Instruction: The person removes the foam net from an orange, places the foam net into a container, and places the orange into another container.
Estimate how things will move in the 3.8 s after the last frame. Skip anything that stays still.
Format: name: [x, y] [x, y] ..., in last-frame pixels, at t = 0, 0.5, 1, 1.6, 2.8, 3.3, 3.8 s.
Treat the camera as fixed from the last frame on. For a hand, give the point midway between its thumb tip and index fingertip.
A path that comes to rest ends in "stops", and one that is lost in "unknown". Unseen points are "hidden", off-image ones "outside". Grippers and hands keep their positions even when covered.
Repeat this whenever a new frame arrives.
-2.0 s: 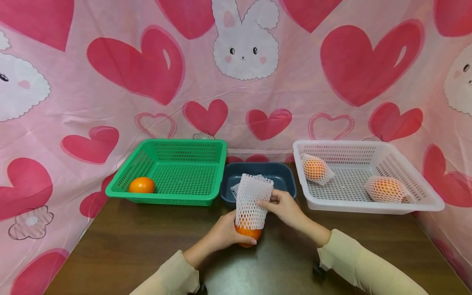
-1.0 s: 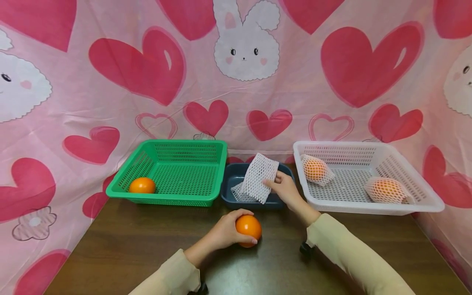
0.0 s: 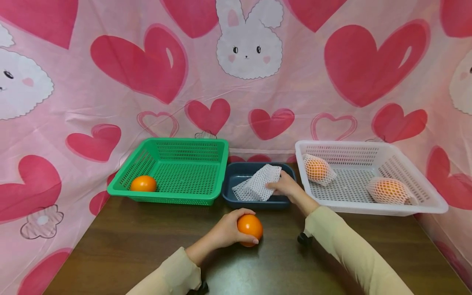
orange: [250, 229] [250, 229] [250, 229] [250, 229] [246, 227] [239, 222] [229, 208]
left hand: [257, 228] [257, 228] [257, 228] [257, 228] [253, 223] [246, 217] [235, 202]
right hand: [268, 181] [268, 185] [268, 181] [268, 186] [268, 184] [265, 179] [255, 179]

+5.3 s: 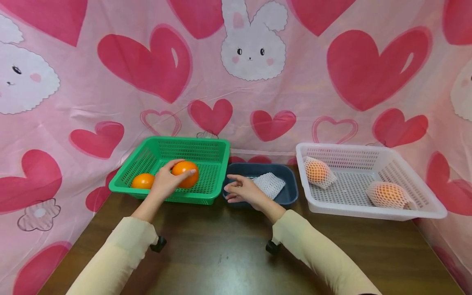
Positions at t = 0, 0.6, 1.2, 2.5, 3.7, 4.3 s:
orange: [185, 175] [178, 175] [172, 179] [171, 182] stops
left hand: [186, 165] [179, 167] [173, 174] [175, 181] [174, 169] [187, 167]
right hand: [226, 183] [221, 183] [221, 183] [220, 183] [225, 184] [235, 191]

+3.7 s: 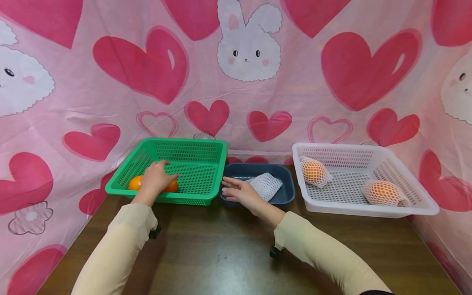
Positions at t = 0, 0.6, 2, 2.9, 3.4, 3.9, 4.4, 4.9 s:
left hand: [171, 170] [184, 168] [241, 173] [284, 180] [301, 184] [305, 186] stops
right hand: [223, 184] [233, 191] [298, 166] [317, 169] [315, 171] [315, 171] [312, 176] [312, 176]

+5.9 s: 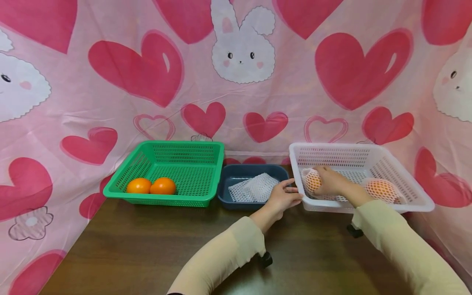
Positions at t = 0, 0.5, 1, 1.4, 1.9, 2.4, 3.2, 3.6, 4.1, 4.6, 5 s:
orange: [313, 182] [316, 179] [316, 177] [315, 174] [301, 179] [285, 185] [267, 202] [261, 210] [257, 217] [253, 226] [252, 228]
white foam net: [312, 181] [315, 178] [314, 175] [313, 172] [300, 177] [284, 184] [267, 203] [261, 210] [257, 217] [255, 224] [254, 226]
left hand: [301, 189] [300, 187] [294, 185] [288, 185] [276, 189] [269, 191] [261, 198] [259, 204] [257, 211] [255, 219] [255, 219]
right hand: [315, 182] [316, 179] [315, 176] [312, 174] [299, 177] [282, 185] [263, 203] [257, 212] [255, 218] [256, 223] [258, 226]

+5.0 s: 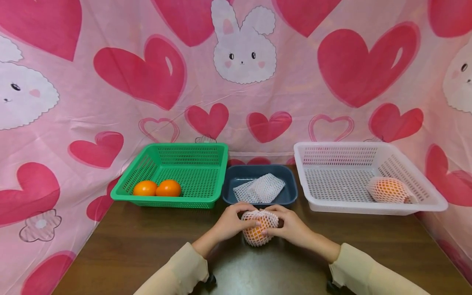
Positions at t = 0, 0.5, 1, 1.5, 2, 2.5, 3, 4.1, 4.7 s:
white foam net: [259, 227] [259, 225] [256, 227] [254, 228] [256, 225] [253, 221] [255, 217] [253, 190] [251, 176]
right hand: [262, 227] [264, 225] [263, 227] [257, 227] [263, 228] [256, 227] [260, 219] [258, 191] [256, 176]

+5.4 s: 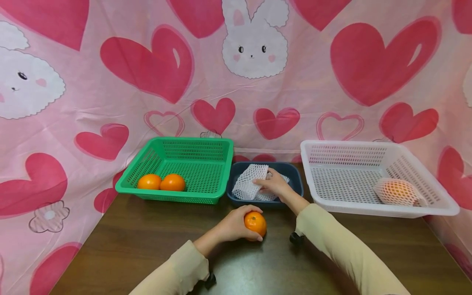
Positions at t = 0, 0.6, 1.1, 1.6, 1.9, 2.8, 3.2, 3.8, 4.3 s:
orange: [254, 225] [255, 224] [254, 224] [254, 223] [250, 223] [231, 212] [213, 195] [198, 179] [196, 176]
left hand: [262, 226] [263, 226] [262, 226] [262, 225] [259, 223] [240, 208] [220, 190] [203, 171] [200, 169]
right hand: [261, 175] [258, 179] [258, 190] [260, 188] [261, 190] [249, 185] [237, 180] [227, 181] [225, 183]

